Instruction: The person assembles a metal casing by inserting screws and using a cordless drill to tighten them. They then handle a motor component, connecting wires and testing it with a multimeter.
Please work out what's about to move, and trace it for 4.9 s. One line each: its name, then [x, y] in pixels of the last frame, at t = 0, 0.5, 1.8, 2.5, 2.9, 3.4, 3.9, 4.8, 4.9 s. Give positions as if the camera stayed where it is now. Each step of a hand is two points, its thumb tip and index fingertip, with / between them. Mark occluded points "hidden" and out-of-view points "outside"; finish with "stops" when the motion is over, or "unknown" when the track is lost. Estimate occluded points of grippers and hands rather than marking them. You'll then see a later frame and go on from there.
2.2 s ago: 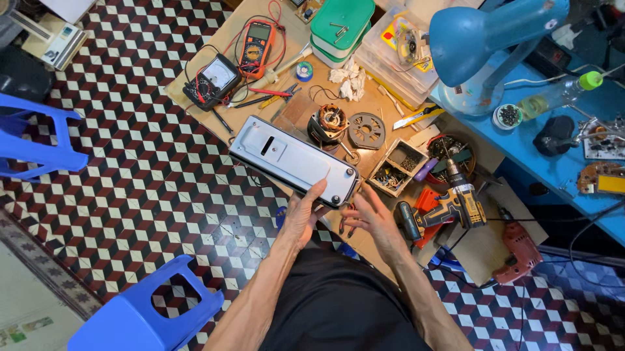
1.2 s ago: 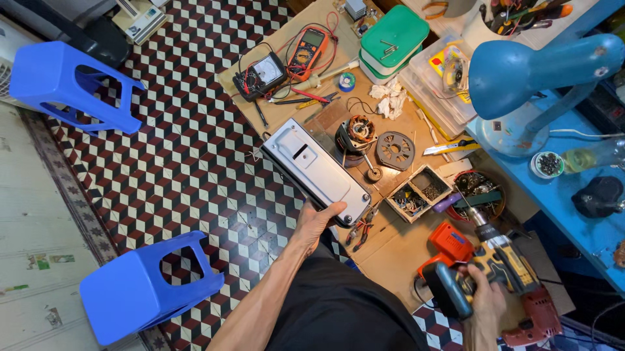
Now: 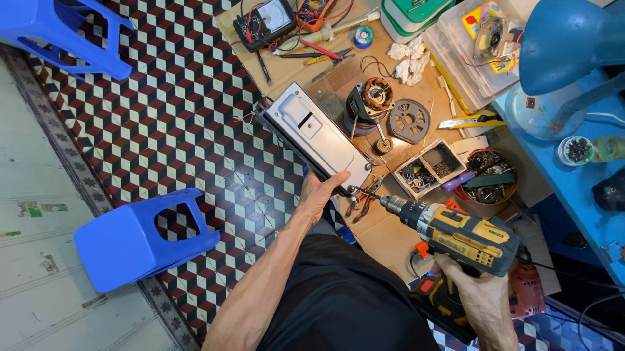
grey fan base casing with metal bottom plate: [314, 138] [314, 139] [311, 140] [310, 139] [308, 139] [306, 139] [308, 140] [300, 148] [301, 152]
yellow and black cordless drill: [461, 244] [457, 242] [451, 237] [444, 233] [441, 227] [436, 226] [436, 231] [490, 260] [499, 254]
left hand: [346, 174]/[332, 158] [346, 173]/[336, 159] [343, 172]/[334, 162] [342, 176]/[331, 163] [341, 176]/[330, 164] [338, 176]/[329, 163] [339, 178]/[329, 166] [328, 185]/[317, 171] [325, 192]/[313, 179]
right hand: [440, 259]/[442, 248] [438, 256]/[440, 244] [436, 250]/[435, 245] [423, 248]/[423, 238] [423, 242]/[422, 233] [417, 242]/[416, 236] [414, 245]/[414, 238] [456, 264]/[459, 254] [466, 246]/[466, 237]

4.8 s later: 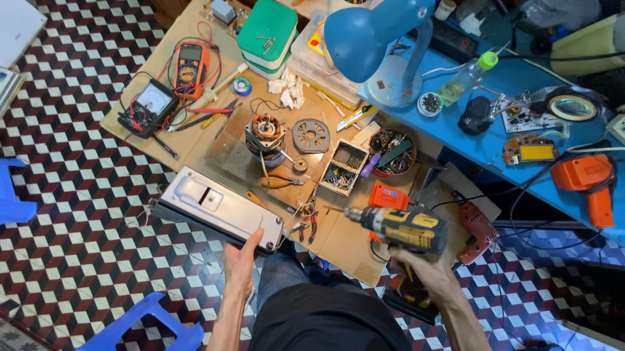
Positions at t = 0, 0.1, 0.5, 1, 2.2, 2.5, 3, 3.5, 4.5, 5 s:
grey fan base casing with metal bottom plate: [221, 211] [222, 214] [218, 209] [232, 196] [279, 317] [312, 322] outside outside outside outside
yellow and black cordless drill: [405, 237] [415, 227] [405, 204] [385, 208] [385, 208] [385, 208] hidden hidden hidden hidden
left hand: [260, 233]/[247, 224] [260, 241]/[247, 233] [251, 259]/[226, 244] [257, 263]/[232, 241] [220, 287]/[269, 199] [289, 287]/[312, 256] [417, 341]/[435, 317] outside outside outside
right hand: [392, 251]/[393, 240] [396, 231]/[394, 222] [391, 191]/[382, 186] [367, 217]/[383, 205] outside/[297, 311] outside/[320, 318] outside outside outside outside

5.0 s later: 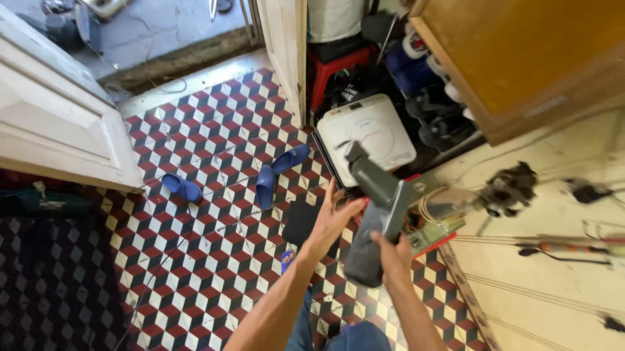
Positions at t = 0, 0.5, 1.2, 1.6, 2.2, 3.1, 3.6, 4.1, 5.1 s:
grey fan base casing with metal bottom plate: [381, 213] [379, 124] [361, 126] [361, 126] [361, 126] hidden hidden hidden hidden
left hand: [361, 203]/[335, 179] [249, 248]/[231, 258] [279, 234]/[284, 230] [318, 255]/[326, 276] outside outside unknown
right hand: [374, 232]/[385, 225] [374, 144]/[394, 140] [318, 205]/[331, 188] [368, 327]/[384, 314] outside outside unknown

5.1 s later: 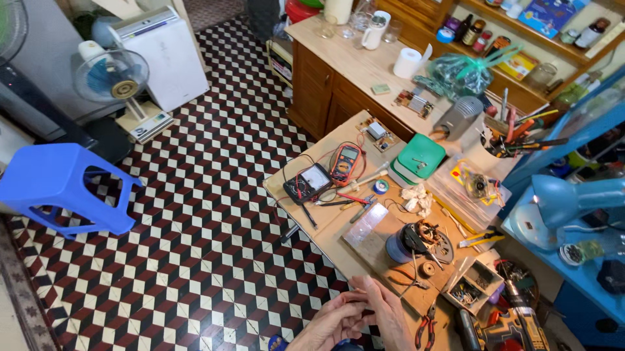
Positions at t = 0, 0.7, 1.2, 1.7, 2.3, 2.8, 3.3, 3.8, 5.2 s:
fan motor with copper windings: [422, 238] [422, 238] [422, 238] [422, 238] [422, 238] [422, 238] [422, 238] [422, 238] [389, 215]
left hand: [359, 306]/[363, 300] [340, 199]/[347, 204] [385, 166]/[384, 177] [385, 162]/[385, 170] [381, 174]/[381, 181] [389, 185]/[390, 193] [391, 188]/[393, 194] [382, 187]/[383, 192] [398, 192]/[423, 175]
right hand: [370, 277]/[355, 283] [457, 216]/[435, 221] [465, 204]/[446, 204] [450, 205]/[434, 209] [435, 203]/[424, 207] [428, 214]/[421, 218] [418, 214]/[410, 218] [403, 183]/[413, 186] [406, 211]/[412, 215]

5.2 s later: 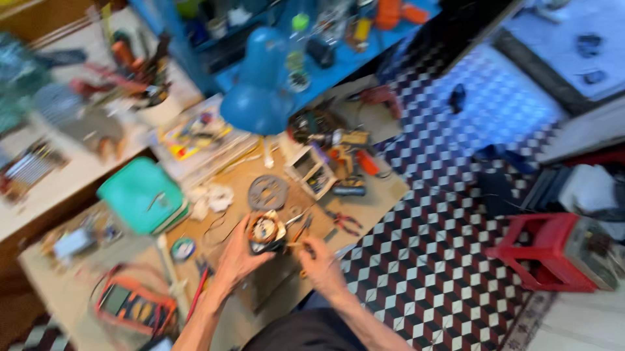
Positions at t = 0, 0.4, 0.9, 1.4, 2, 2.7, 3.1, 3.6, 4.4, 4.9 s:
fan motor with copper windings: [265, 231] [260, 231] [257, 232] [244, 236] [232, 234] [221, 237] [225, 248] [226, 247] [231, 248] [242, 245]
left hand: [272, 255]/[248, 213] [270, 251]/[251, 215] [267, 252]/[247, 218] [260, 250]/[235, 229] [228, 245]/[230, 236] [208, 250]/[217, 237] [194, 253]/[219, 239] [199, 251]/[210, 238] [206, 248]/[218, 239] [228, 247]/[233, 238]
right hand: [301, 252]/[302, 240] [291, 248]/[292, 241] [288, 249]/[291, 246] [282, 240]/[282, 235] [309, 236]/[310, 225] [270, 255]/[266, 249] [252, 261]/[252, 251] [268, 255]/[267, 250] [275, 256]/[275, 255] [267, 265]/[267, 245]

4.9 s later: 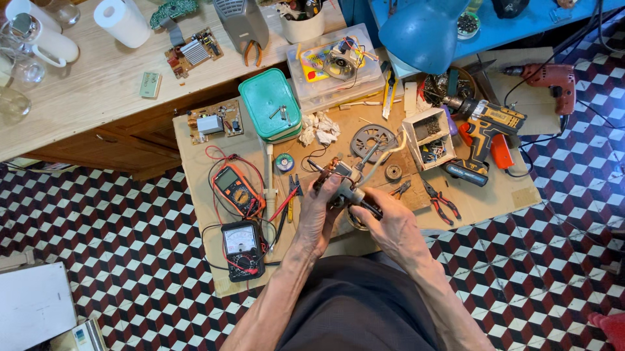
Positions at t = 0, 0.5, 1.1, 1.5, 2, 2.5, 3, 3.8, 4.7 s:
fan motor with copper windings: [337, 184] [345, 188] [289, 190] [281, 196] [288, 195] [300, 192] [299, 196] [295, 185] [318, 198]
round metal tin of parts: [359, 216] [359, 216] [359, 208] [360, 209] [368, 180] stops
left hand: [333, 180]/[337, 174] [362, 201]/[338, 175] [295, 186]/[295, 181] [273, 186]/[277, 185] [281, 185]/[289, 185] [284, 180]/[303, 180] [286, 183]/[299, 184] [311, 195]/[292, 176] [325, 210]/[316, 185]
right hand: [360, 211]/[366, 194] [365, 223]/[357, 212] [362, 216]/[373, 195] [348, 230]/[375, 183] [355, 198]/[383, 158] [352, 204]/[356, 194] [330, 210]/[344, 213] [349, 200]/[346, 179] [373, 256]/[371, 251]

